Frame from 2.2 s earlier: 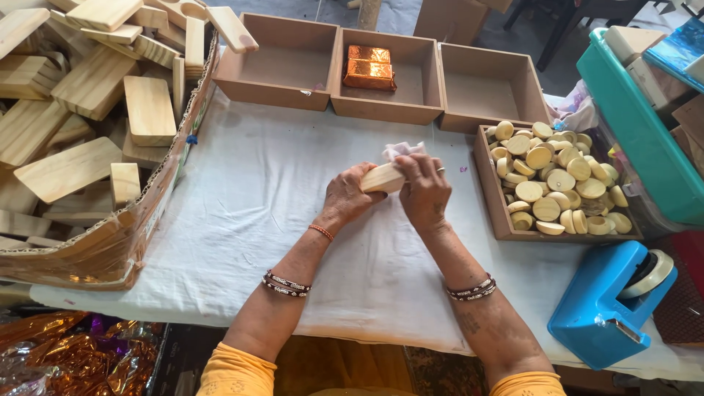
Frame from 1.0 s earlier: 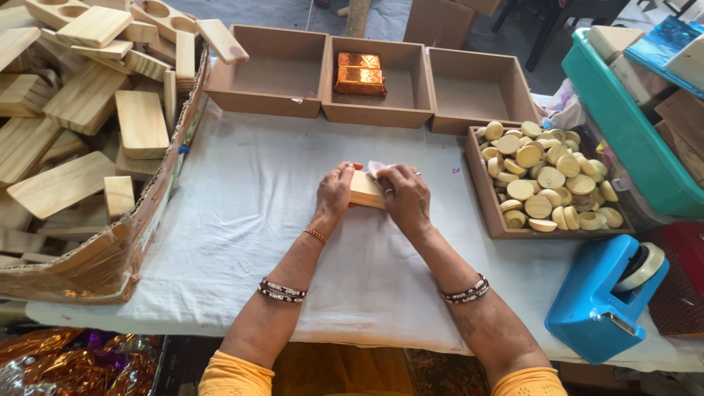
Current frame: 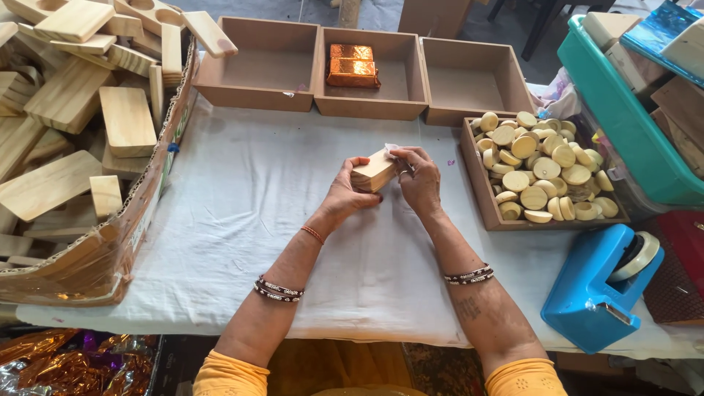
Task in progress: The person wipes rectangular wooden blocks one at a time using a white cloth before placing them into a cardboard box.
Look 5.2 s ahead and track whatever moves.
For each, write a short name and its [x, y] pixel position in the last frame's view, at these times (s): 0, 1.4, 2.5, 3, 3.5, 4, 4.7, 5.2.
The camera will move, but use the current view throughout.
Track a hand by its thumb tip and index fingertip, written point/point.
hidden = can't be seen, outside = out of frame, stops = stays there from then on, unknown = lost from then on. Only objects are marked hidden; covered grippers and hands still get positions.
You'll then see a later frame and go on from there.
pair of stacked rectangular wooden blocks: [374, 172] [390, 175] [378, 172] [383, 175] [380, 171] stops
small white cloth: [393, 152] [364, 170] [363, 167] [403, 155] [397, 150] [400, 152] [386, 151] [394, 147]
left hand: [379, 194]/[368, 162] [366, 190]/[361, 166] [353, 167]/[361, 166] [382, 210]/[374, 166] [375, 185]/[375, 164] [373, 200]/[372, 169] [379, 194]/[370, 167] [373, 192]/[364, 170]
right hand: [400, 165]/[392, 152] [366, 190]/[356, 177] [373, 188]/[360, 176] [411, 160]/[408, 155] [402, 166]/[396, 155] [406, 165]/[400, 157] [394, 176]/[384, 160] [401, 169]/[391, 155]

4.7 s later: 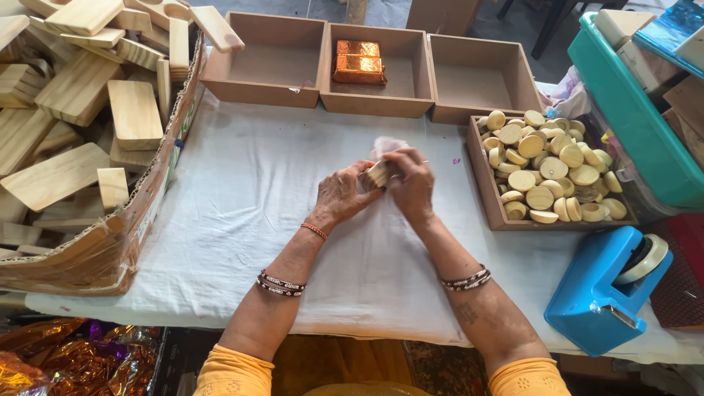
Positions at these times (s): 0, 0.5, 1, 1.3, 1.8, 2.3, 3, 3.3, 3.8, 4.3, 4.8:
small white cloth: [388, 147] [397, 144] [407, 145] [379, 152] [360, 165] [409, 155] [397, 147] [400, 144] [391, 147] [365, 165] [366, 162]
left hand: [381, 192]/[372, 164] [375, 189]/[366, 167] [381, 190]/[370, 169] [365, 179]/[359, 169] [358, 164]/[357, 163] [382, 188]/[378, 158] [379, 188]/[366, 168] [380, 188]/[367, 167] [380, 191]/[367, 166] [352, 156]/[361, 161] [357, 159]/[363, 160]
right hand: [396, 173]/[386, 157] [404, 166]/[394, 152] [410, 153]/[407, 147] [377, 179]/[370, 163] [371, 186]/[360, 167] [415, 159]/[414, 154] [403, 167]/[394, 156] [399, 167]/[397, 155] [393, 166]/[389, 155] [367, 182]/[364, 172] [373, 183]/[365, 170]

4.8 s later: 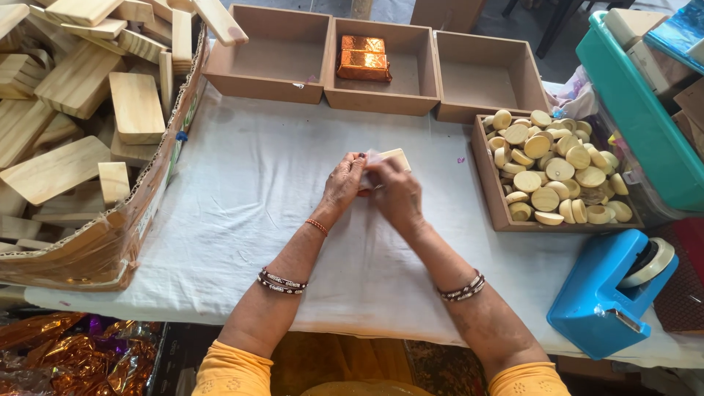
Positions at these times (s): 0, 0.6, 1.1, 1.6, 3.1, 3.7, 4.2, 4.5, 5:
pair of stacked rectangular wooden blocks: [385, 167] [376, 172] [369, 173] [382, 172] [385, 173] [367, 159] [370, 163] [363, 157] [369, 161]
small white cloth: [372, 160] [395, 150] [389, 148] [406, 144] [405, 147] [399, 162] [400, 159] [394, 162] [393, 152]
left hand: [362, 156]/[368, 157] [377, 168]/[371, 160] [352, 156]/[364, 155] [389, 193]/[383, 160] [386, 191]/[375, 169] [352, 147]/[353, 149] [350, 148]/[352, 152] [347, 145]/[350, 149] [365, 156]/[363, 149]
right hand: [378, 180]/[370, 167] [397, 165]/[394, 156] [390, 163]/[386, 158] [409, 157]/[405, 152] [404, 162]/[404, 154] [403, 156]/[397, 152] [403, 158]/[399, 151] [398, 158]/[394, 153] [393, 162]/[392, 157]

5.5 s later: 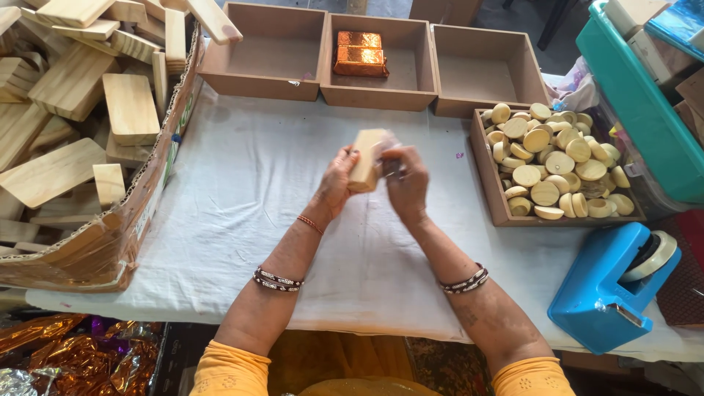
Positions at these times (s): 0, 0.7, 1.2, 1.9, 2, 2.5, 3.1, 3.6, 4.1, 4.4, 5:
pair of stacked rectangular wooden blocks: [367, 160] [361, 158] [353, 150] [350, 161] [361, 172] [375, 173] [381, 187] [374, 182] [371, 184] [346, 156] [347, 154]
small white cloth: [386, 146] [373, 152] [362, 159] [344, 185] [361, 213] [358, 224] [373, 217] [389, 181] [377, 136] [364, 156] [352, 154]
left hand: [359, 153]/[366, 148] [342, 148]/[353, 144] [334, 143]/[345, 137] [329, 140]/[363, 147] [352, 150]/[374, 146] [347, 175]/[378, 149] [381, 171]/[392, 160] [391, 179]/[388, 157] [364, 153]/[384, 155] [325, 144]/[356, 144] [326, 140]/[358, 142]
right hand: [388, 159]/[386, 154] [375, 168]/[372, 161] [366, 173]/[363, 168] [345, 188]/[348, 168] [353, 176]/[353, 147] [339, 196]/[343, 153] [370, 171]/[373, 135] [406, 150]/[403, 130] [373, 165]/[377, 131] [341, 199]/[341, 155] [340, 200]/[342, 154]

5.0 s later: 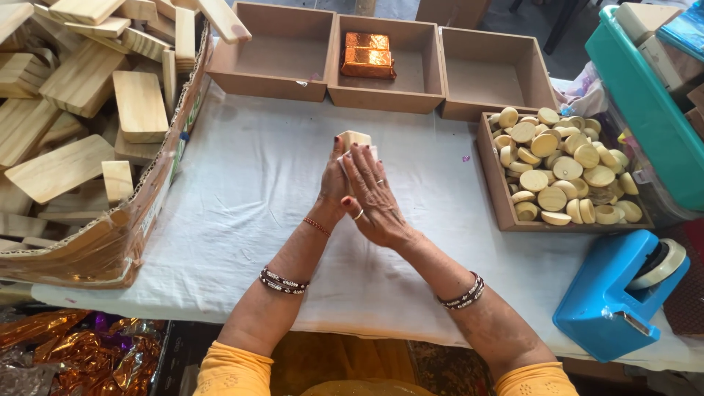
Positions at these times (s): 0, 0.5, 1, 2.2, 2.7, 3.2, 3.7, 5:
pair of stacked rectangular wooden blocks: [352, 154] [386, 182] [366, 167] [391, 176] [392, 175] [350, 157] [396, 184] [361, 152]
small white cloth: [357, 154] [398, 143] [378, 145] [406, 147] [412, 140] [418, 137] [424, 135] [380, 189]
left hand: [331, 139]/[363, 142] [389, 170]/[395, 168] [359, 147]/[354, 141] [395, 170]/[394, 164] [385, 165]/[384, 163] [339, 148]/[334, 138] [394, 171]/[394, 155] [358, 150]/[324, 127]
right hand: [344, 200]/[347, 154] [413, 149]/[403, 132] [386, 161]/[380, 138] [424, 142]/[405, 141] [416, 147]/[410, 132] [359, 187]/[367, 152] [427, 144]/[432, 122] [385, 158]/[374, 148]

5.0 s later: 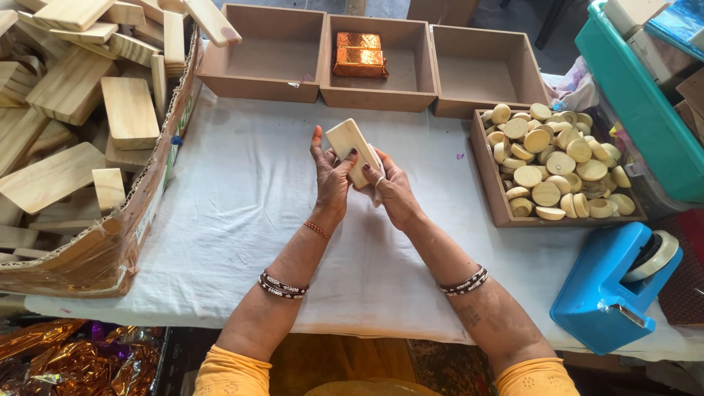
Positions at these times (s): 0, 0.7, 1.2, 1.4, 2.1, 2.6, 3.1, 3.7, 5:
pair of stacked rectangular wooden blocks: [354, 153] [382, 174] [376, 165] [396, 184] [383, 160] [380, 160] [392, 177] [364, 161] [370, 190]
small white cloth: [374, 189] [408, 143] [395, 131] [406, 139] [410, 141] [362, 152] [416, 150] [393, 154] [365, 158]
left hand: [351, 151]/[316, 129] [382, 166]/[379, 151] [365, 158]/[367, 145] [388, 174]/[394, 159] [353, 155]/[341, 142] [362, 162]/[376, 159] [385, 180]/[377, 147] [354, 152]/[333, 131] [360, 159]/[377, 155]
right hand: [377, 158]/[367, 149] [399, 148]/[409, 129] [389, 154]/[397, 124] [434, 139]/[413, 130] [405, 144]/[404, 137] [362, 181]/[349, 161] [429, 140]/[411, 146] [378, 167]/[379, 153] [365, 174]/[358, 151]

